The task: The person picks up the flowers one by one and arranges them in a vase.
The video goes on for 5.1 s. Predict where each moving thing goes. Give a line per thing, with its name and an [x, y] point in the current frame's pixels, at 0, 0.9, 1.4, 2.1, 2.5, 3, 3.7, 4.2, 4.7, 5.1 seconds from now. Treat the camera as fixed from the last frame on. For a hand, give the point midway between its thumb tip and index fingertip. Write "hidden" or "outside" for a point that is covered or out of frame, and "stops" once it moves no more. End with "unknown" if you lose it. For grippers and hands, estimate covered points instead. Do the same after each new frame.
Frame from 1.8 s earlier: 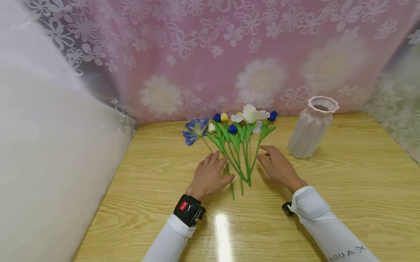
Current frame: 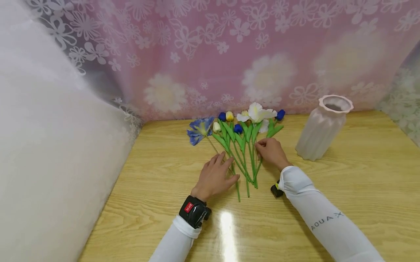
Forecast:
large white iris flower: [257, 115] [257, 114] [256, 112] [259, 99] [271, 85] [299, 56] [370, 15] [400, 31] [391, 31] [380, 33]
right hand: [258, 145] [259, 144] [259, 145] [264, 137] [269, 130] [287, 110] [335, 73] [368, 60] [357, 75] [347, 85]

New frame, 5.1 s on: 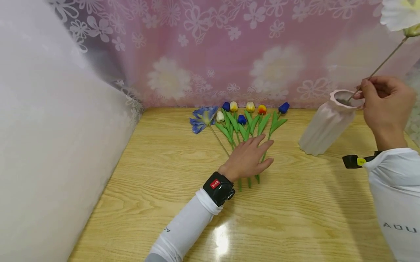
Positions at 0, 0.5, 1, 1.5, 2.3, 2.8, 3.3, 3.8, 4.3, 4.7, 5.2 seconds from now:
large white iris flower: [407, 25] [390, 38] [392, 45] [412, 62] [338, 98] stops
right hand: [364, 80] [362, 93] [363, 98] [363, 103] [333, 116] [295, 135] [275, 143] [273, 143] stops

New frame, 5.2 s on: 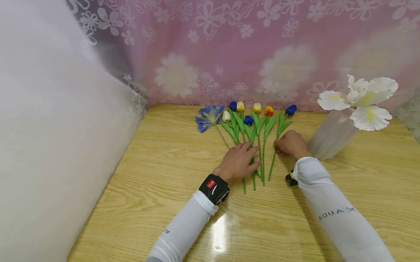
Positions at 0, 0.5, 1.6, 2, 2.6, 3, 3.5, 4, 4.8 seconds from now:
blue tulip: [282, 128] [282, 124] [298, 95] [328, 77] [382, 68] [404, 66] outside outside [400, 66]
left hand: [262, 154] [261, 154] [266, 153] [270, 152] [275, 152] [275, 152] [279, 152] unknown
right hand: [279, 146] [281, 142] [294, 119] [316, 105] [356, 91] [377, 80] [410, 70] outside [382, 84]

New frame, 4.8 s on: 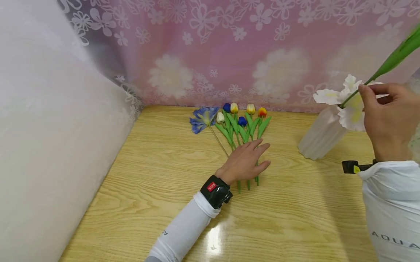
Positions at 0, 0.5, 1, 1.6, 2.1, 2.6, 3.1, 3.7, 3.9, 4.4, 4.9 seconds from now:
blue tulip: [384, 69] [350, 96] stops
orange-yellow tulip: [261, 129] [261, 129] [261, 129] [261, 129] [261, 129] [260, 131] [261, 134] [270, 128] [274, 121] [288, 103] [310, 99]
left hand: [272, 153] [269, 155] [265, 156] [255, 155] [251, 156] [250, 155] [250, 154] [251, 154] [253, 153] [255, 153] [259, 153]
right hand: [368, 87] [352, 107] [317, 124] [277, 143] [265, 147] [261, 151] [261, 151] [268, 144] [271, 139] [283, 129] [304, 124]

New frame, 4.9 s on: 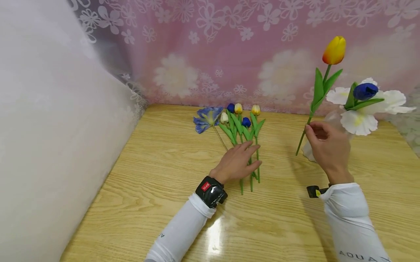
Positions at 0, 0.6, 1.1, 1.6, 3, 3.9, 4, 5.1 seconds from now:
orange-yellow tulip: [318, 100] [384, 93] [406, 109] [414, 106] [417, 96] [415, 108] [412, 112] [387, 114]
right hand: [310, 126] [363, 118] [414, 104] outside [403, 100] [376, 118] [369, 126] [297, 155]

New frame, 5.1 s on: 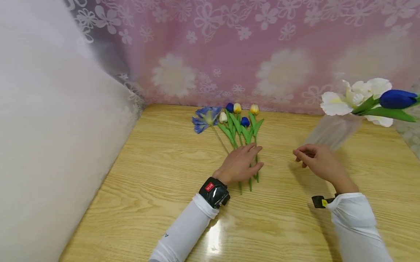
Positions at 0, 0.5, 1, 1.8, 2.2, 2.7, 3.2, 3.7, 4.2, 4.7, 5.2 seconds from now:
cream-yellow tulip: [255, 128] [255, 128] [255, 128] [255, 129] [256, 131] [260, 127] [265, 115] [279, 105] [299, 90] [326, 76] [358, 60]
left hand: [265, 155] [254, 154] [248, 151] [242, 151] [241, 151] [243, 150] [247, 150] [254, 150] [259, 150] [265, 150] unknown
right hand: [295, 154] [277, 153] [264, 151] [258, 151] [259, 148] [263, 142] [266, 136] [281, 131] [303, 117] [326, 101] [351, 86]

